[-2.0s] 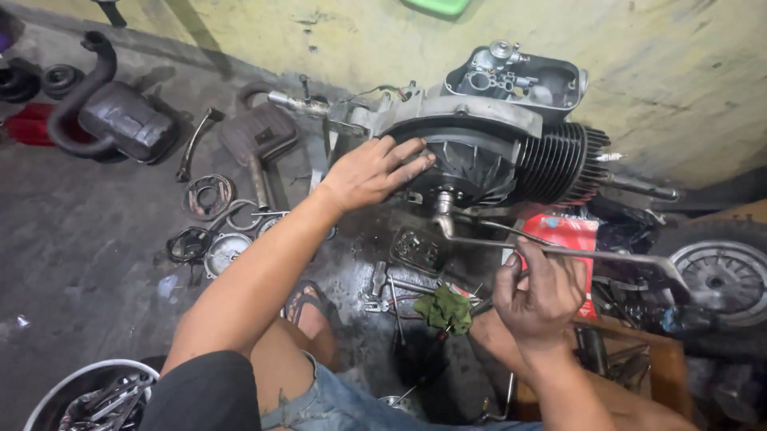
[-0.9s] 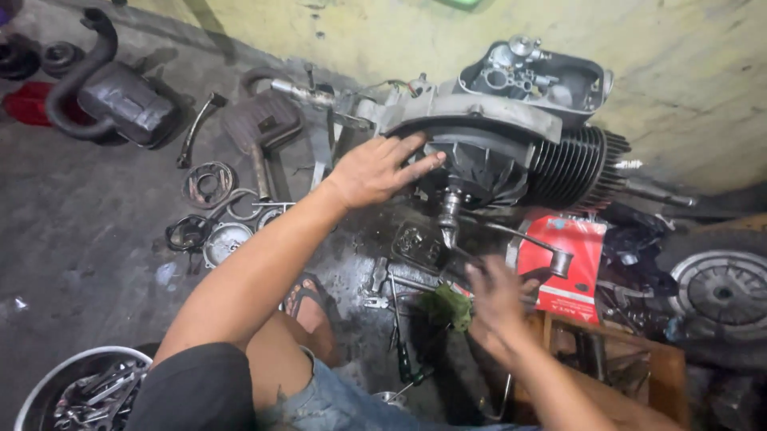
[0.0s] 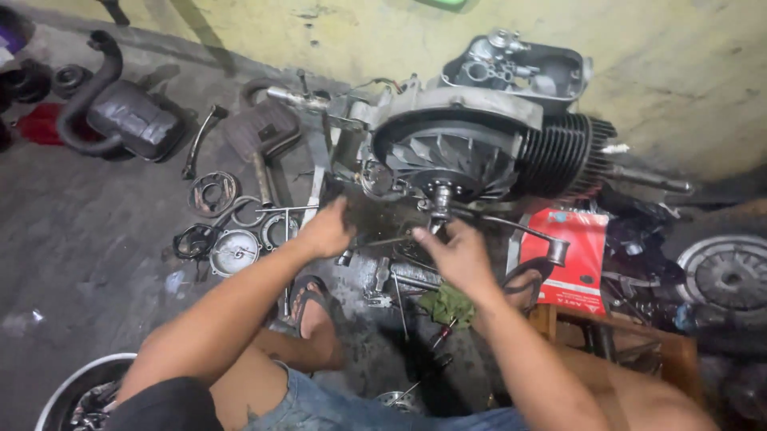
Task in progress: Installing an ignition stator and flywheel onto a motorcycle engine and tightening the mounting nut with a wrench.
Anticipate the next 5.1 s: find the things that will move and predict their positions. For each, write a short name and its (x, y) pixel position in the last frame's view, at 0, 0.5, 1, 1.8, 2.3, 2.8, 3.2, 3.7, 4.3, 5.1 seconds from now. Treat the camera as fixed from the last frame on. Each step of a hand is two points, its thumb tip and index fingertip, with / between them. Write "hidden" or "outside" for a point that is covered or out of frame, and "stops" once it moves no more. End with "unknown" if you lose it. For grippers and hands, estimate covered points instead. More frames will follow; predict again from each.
long offset ring wrench: (386, 242) (381, 239) (386, 244) (405, 241) (403, 228) (400, 230) (398, 231) (390, 236) (399, 225) (409, 223)
short dark metal tool with red part: hidden hidden hidden (408, 276) (458, 249) (429, 238) (420, 249) (433, 254) (450, 259) hidden
left hand: (353, 233)/(344, 209) (348, 248)/(344, 243) (375, 253)/(376, 241) (412, 247)/(410, 234) (396, 215)/(397, 225) (405, 222)/(411, 221) (391, 216)/(399, 221) (388, 248)/(393, 209) (394, 227)/(403, 208) (408, 220)/(400, 201)
right hand: (421, 234)/(427, 238) (461, 224)/(470, 228) (393, 307)/(391, 302) (402, 290)/(407, 275) (442, 254)/(449, 234) (419, 244)/(425, 232) (413, 254)/(417, 239) (385, 239)/(391, 213) (441, 250)/(439, 245) (426, 247)/(424, 247)

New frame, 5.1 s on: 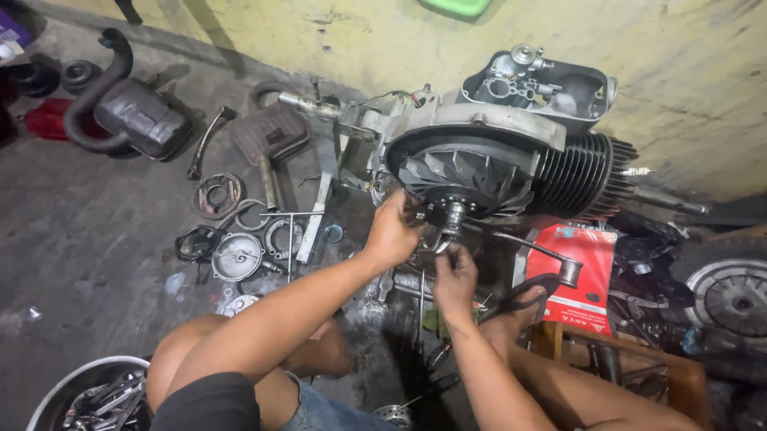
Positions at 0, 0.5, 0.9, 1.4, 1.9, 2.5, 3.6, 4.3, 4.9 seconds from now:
long offset ring wrench: (425, 227) (417, 222) (417, 222) (448, 255) (396, 250) (352, 229) stops
short dark metal tool with red part: hidden hidden hidden (503, 271) (470, 236) (476, 245) (425, 262) (407, 250) (402, 238)
left hand: (425, 225)/(417, 205) (412, 224)/(406, 203) (409, 220)/(404, 198) (467, 272)/(468, 233) (389, 254)/(373, 257) (339, 234)/(310, 232) (335, 225)/(314, 220) stops
right hand: (441, 253)/(439, 252) (477, 230)/(504, 212) (453, 231)/(434, 236) (464, 239)/(464, 223) (443, 234)/(457, 215) (465, 237)/(461, 227) (412, 261)/(416, 246) (402, 247)/(403, 235) (395, 240)/(391, 215)

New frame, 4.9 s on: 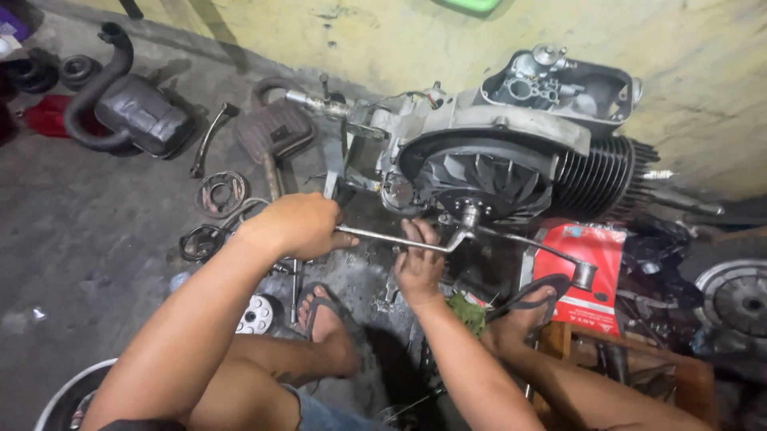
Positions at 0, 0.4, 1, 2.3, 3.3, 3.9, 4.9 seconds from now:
long offset ring wrench: (366, 235) (369, 235) (371, 236) (368, 231) (359, 220) (382, 223) (506, 222)
short dark metal tool with red part: (413, 245) (422, 230) (425, 231) hidden hidden hidden hidden
left hand: (349, 239)/(327, 233) (351, 241)/(329, 236) (355, 244)/(332, 241) (368, 235)/(344, 234) (355, 217)/(358, 201) (384, 209)/(395, 199) (470, 235)/(487, 249)
right hand: (406, 248)/(402, 222) (420, 230)/(426, 212) (414, 235)/(421, 221) (428, 216)/(435, 228) (439, 217)/(441, 225) (407, 241)/(416, 238) (478, 224)/(500, 211)

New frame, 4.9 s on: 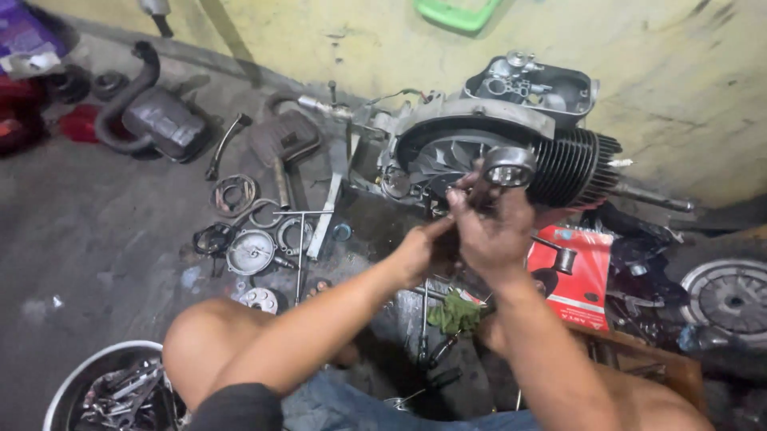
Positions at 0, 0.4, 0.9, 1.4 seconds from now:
long offset ring wrench: (477, 201) (528, 205) (564, 266) (513, 275)
left hand: (450, 219)/(465, 232) (448, 224)/(465, 233) (468, 244)/(462, 248) (478, 250)/(458, 245)
right hand: (449, 195)/(466, 184) (526, 178)/(576, 182) (657, 292)/(699, 299) (514, 287)/(543, 270)

